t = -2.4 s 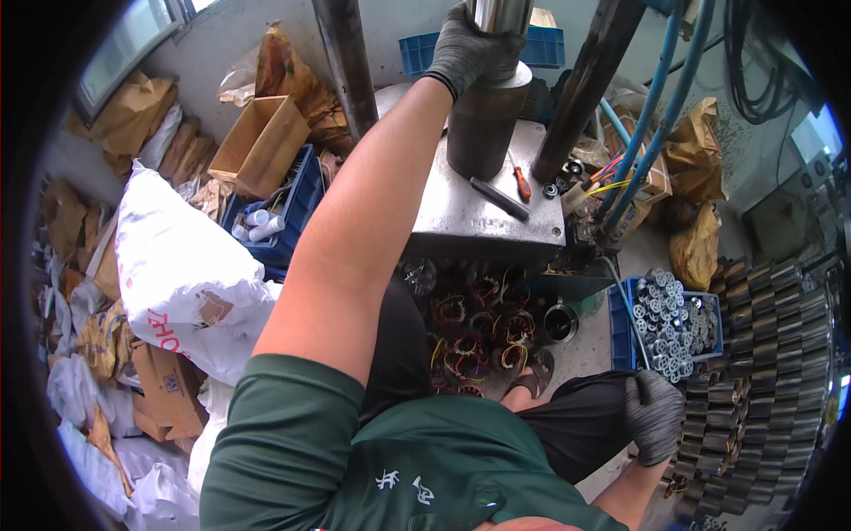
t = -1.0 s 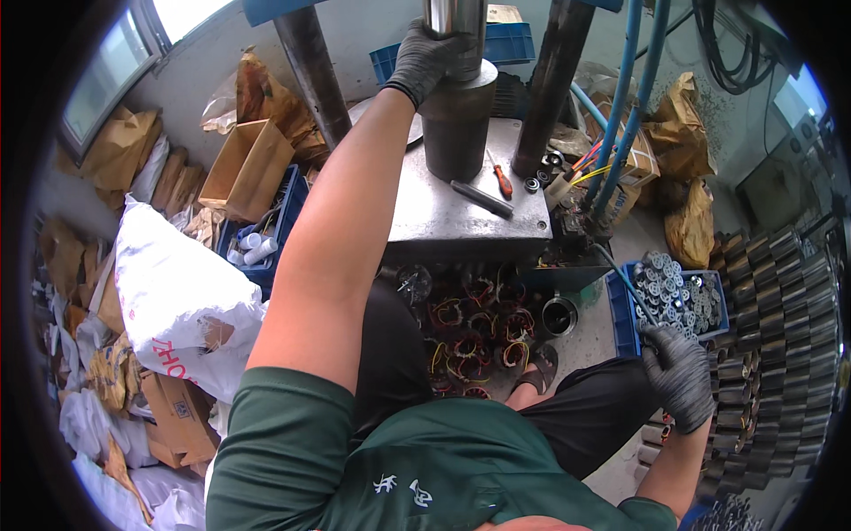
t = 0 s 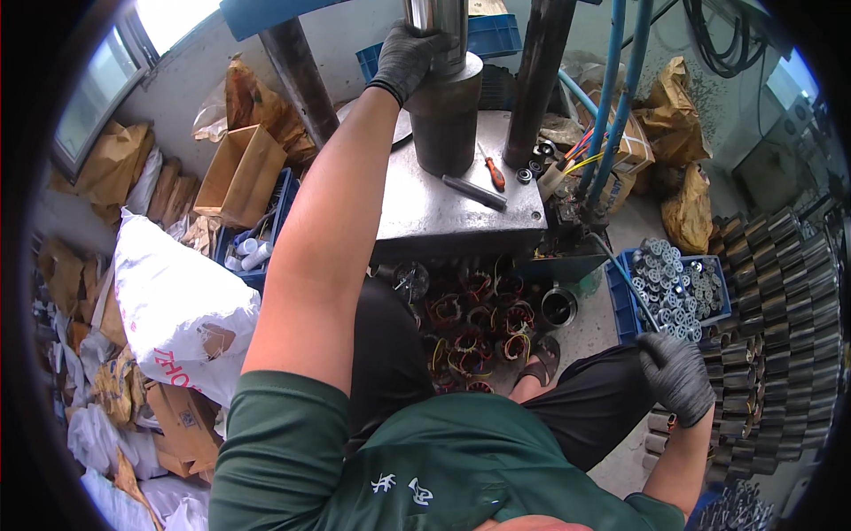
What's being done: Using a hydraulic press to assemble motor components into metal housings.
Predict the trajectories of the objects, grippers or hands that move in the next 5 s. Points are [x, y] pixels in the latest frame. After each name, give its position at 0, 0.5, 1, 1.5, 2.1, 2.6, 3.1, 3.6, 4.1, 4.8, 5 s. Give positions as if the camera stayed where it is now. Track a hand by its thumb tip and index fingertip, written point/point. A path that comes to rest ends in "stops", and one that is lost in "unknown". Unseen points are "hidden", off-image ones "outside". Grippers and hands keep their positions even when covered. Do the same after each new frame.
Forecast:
shiny steel motor housing: [439, 19] [440, 22] [441, 23] [442, 26] [442, 21] [395, 96] [385, 158] [386, 155] [368, 154] [412, 145] [482, 174]
dull gray metal pressing sleeve: hidden hidden hidden hidden hidden hidden [437, 167] [441, 171] [486, 59] [440, 44] [440, 44]
press control lever with ball knob: [634, 289] [633, 288] [632, 284] [633, 281] [656, 205] [677, 302] stops
left hand: [453, 40]/[434, 33] [454, 44]/[441, 39] [454, 48]/[440, 42] [456, 48]/[431, 38] [466, 37]/[418, 17] [420, 110]/[382, 86] [395, 153]/[393, 151] [392, 151]/[409, 144] [368, 149]/[386, 141] [438, 155]/[418, 129] [495, 218]/[464, 148]
right hand: [644, 353]/[641, 341] [646, 352]/[643, 336] [648, 349]/[645, 332] [655, 339]/[652, 322] [671, 119]/[686, 108] [693, 146]/[699, 140] [578, 283]/[578, 254] [423, 205]/[431, 141] [471, 85]/[486, 65] [457, 89]/[476, 69] [513, 172]/[503, 162]

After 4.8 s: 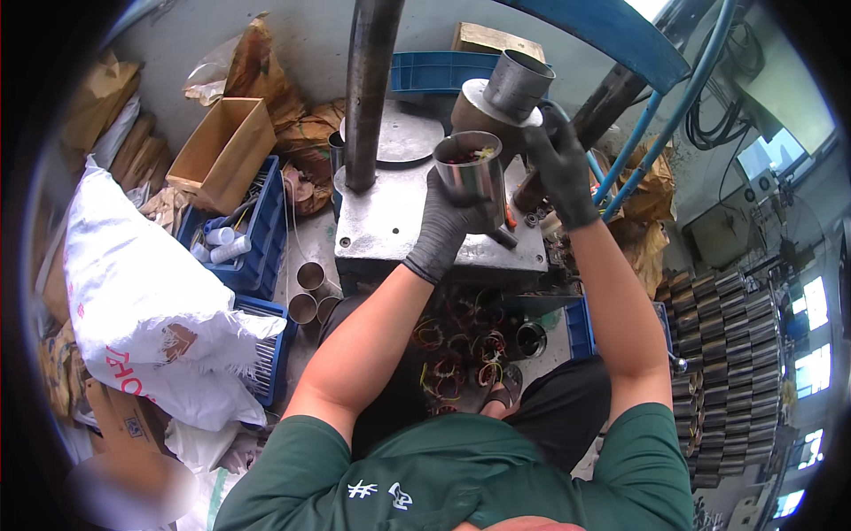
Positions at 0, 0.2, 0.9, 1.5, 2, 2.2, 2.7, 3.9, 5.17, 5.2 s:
shiny steel motor housing: [469, 175] [531, 220] [581, 428] [622, 479] [627, 475] [625, 476] [627, 475] hidden hidden hidden
left hand: [487, 190]/[467, 158] [519, 258]/[508, 189] [474, 265]/[482, 238] [452, 264]/[465, 242] [452, 265]/[466, 241] [450, 265]/[465, 241] [454, 270]/[469, 247] [508, 260]/[503, 239] [528, 290]/[529, 258] [527, 286]/[526, 255]
right hand: [526, 135]/[538, 119] [550, 222]/[537, 209] [575, 425]/[571, 426] [616, 478]/[613, 480] [625, 477]/[617, 475] [622, 477]/[611, 476] [602, 439]/[596, 438] [453, 335]/[447, 307] [580, 264]/[542, 254] [579, 265]/[543, 255]

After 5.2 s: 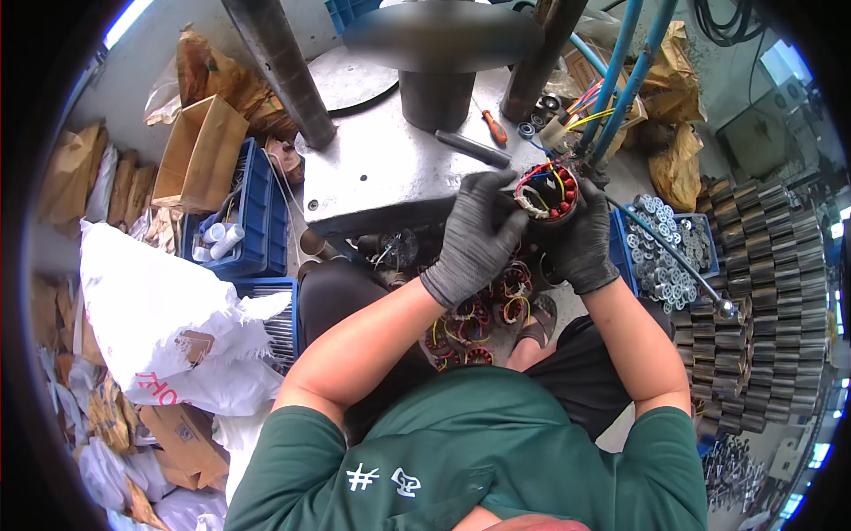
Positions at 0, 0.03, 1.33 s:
wound stator with colored wires: [547, 194] [545, 195] [523, 212]
left hand: [522, 218]/[516, 179] [520, 212]/[512, 175] [515, 216]/[502, 188]
right hand: [586, 177]/[538, 170] [586, 178]/[539, 171] [513, 235]/[525, 180]

